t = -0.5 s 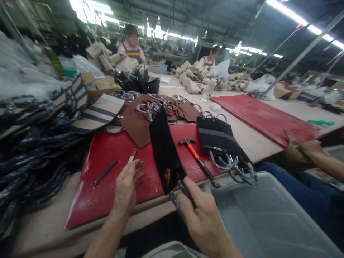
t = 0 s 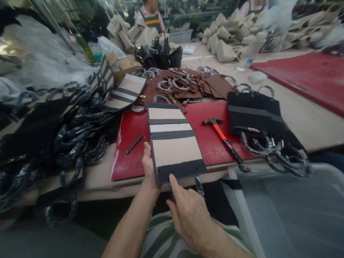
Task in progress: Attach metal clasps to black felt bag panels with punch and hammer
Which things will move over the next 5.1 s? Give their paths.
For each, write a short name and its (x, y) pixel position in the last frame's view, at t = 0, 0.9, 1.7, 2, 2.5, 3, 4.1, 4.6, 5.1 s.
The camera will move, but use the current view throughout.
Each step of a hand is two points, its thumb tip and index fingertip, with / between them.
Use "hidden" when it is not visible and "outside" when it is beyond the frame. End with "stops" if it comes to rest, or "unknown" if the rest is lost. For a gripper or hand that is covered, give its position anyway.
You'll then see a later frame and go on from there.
black felt bag panel with handles: (174, 142) (172, 143) (176, 141) (197, 133) (192, 137) (192, 136) (189, 136) (190, 134) (186, 133)
left hand: (147, 141)/(165, 135) (147, 142)/(158, 135) (159, 133)/(173, 131) (190, 147)/(187, 142) (185, 164)/(185, 156) (188, 164)/(186, 158) (180, 175)/(187, 166) (177, 159)/(179, 154) (137, 146)/(133, 145)
right hand: (173, 199)/(170, 175) (170, 204)/(169, 175) (182, 202)/(187, 172) (222, 164)/(216, 165) (210, 170)/(205, 178) (197, 162)/(198, 163) (216, 165)/(207, 164) (202, 165)/(197, 155) (199, 162)/(195, 153)

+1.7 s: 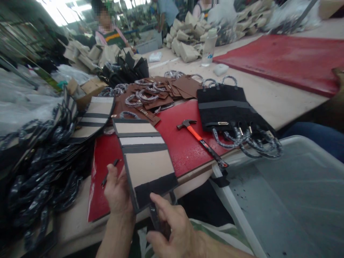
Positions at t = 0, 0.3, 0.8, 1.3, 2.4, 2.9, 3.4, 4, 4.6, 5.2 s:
black felt bag panel with handles: (144, 159) (167, 142) (166, 147) (166, 145) (161, 147) (163, 145) (160, 144) (156, 146) (157, 143) (157, 143)
dark flat chisel punch: (110, 172) (110, 172) (110, 172) (110, 172) (110, 172) (110, 172) (111, 166) (129, 164) (154, 165) (158, 169)
left hand: (111, 162)/(133, 152) (157, 162)/(156, 156) (163, 178)/(160, 170) (165, 178)/(163, 171) (160, 191)/(165, 180) (151, 176)/(152, 170) (111, 172)/(106, 173) (135, 167)/(131, 157) (161, 167)/(160, 164) (163, 170)/(165, 167)
right hand: (152, 230)/(154, 193) (193, 170)/(192, 171) (184, 179)/(185, 187) (174, 172)/(176, 172) (191, 171)/(183, 172) (180, 173)/(173, 164) (176, 171)/(171, 163) (177, 175)/(171, 164) (177, 176)/(171, 164) (182, 165)/(178, 156)

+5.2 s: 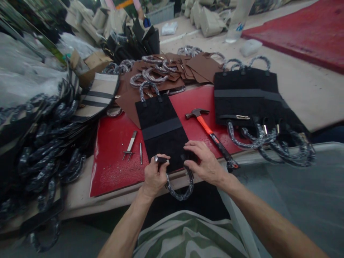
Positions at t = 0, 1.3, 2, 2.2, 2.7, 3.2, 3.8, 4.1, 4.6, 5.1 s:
orange-handled claw hammer: (211, 135) hidden (214, 152) stops
dark flat chisel punch: (160, 160) (166, 159) (164, 160) (161, 162) (156, 158) (160, 156) (154, 158) (159, 159) (159, 159) (155, 155)
left hand: (165, 161)/(168, 158) (168, 162)/(170, 158) (168, 163)/(170, 159) (167, 162)/(168, 159) (164, 159)/(163, 156) (166, 158)/(166, 155) (162, 159)/(162, 157) (166, 161)/(167, 158) (167, 162)/(168, 158) (162, 157)/(161, 154)

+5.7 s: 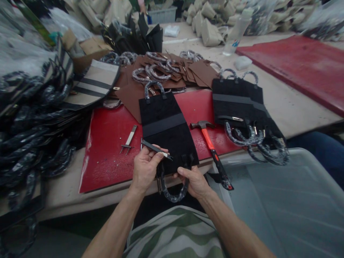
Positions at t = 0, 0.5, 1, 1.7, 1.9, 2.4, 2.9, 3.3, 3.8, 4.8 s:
dark flat chisel punch: (155, 148) (158, 153) (161, 153) (159, 147) (160, 150) (160, 154) (163, 156) (164, 156) (167, 155) (173, 157)
left hand: (163, 152)/(159, 148) (167, 156)/(164, 152) (169, 157)/(167, 153) (169, 151)/(163, 147) (170, 153)/(163, 149) (169, 158)/(163, 154) (172, 160)/(167, 155) (173, 161)/(170, 157) (173, 160)/(174, 157) (174, 161)/(177, 159)
right hand: (177, 169)/(176, 167) (179, 169)/(176, 161) (180, 168)/(176, 161) (195, 166)/(183, 171) (186, 168)/(178, 172) (181, 178)/(178, 178) (183, 177)/(179, 172) (183, 177)/(179, 173) (182, 173)/(178, 166) (213, 162)/(213, 155)

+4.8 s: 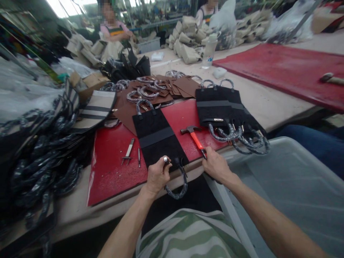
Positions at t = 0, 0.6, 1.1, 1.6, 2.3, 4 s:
orange-handled claw hammer: (203, 151) (209, 163) (207, 173) (209, 157) (199, 145) (199, 145)
black felt bag panel with handles: (158, 138) (158, 138) (158, 138) (158, 138) (158, 140) (146, 131)
dark flat chisel punch: (166, 160) (167, 159) (167, 163) (167, 159) (155, 154) hidden
left hand: (168, 164)/(170, 161) (168, 164)/(170, 160) (169, 164)/(171, 160) (169, 163)/(171, 160) (162, 157)/(162, 156) (122, 139)/(126, 142)
right hand: (203, 160)/(202, 154) (205, 162)/(210, 169) (204, 168)/(210, 175) (204, 159)/(209, 167) (182, 169)/(180, 161) (169, 142)/(170, 143)

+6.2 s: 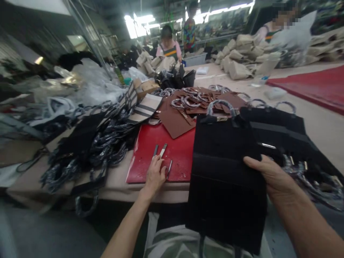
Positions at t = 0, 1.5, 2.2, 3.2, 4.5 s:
black felt bag panel with handles: (227, 179) (201, 173) (184, 180) (183, 176) (182, 175)
thin round metal punch: (169, 169) (174, 166) hidden (175, 152) (178, 157)
left hand: (164, 167)/(165, 161) (177, 173)/(177, 179) unknown
right hand: (239, 157)/(232, 154) (215, 157)/(218, 157) (203, 192)/(205, 184) (190, 187)/(188, 168) (185, 168)/(189, 158)

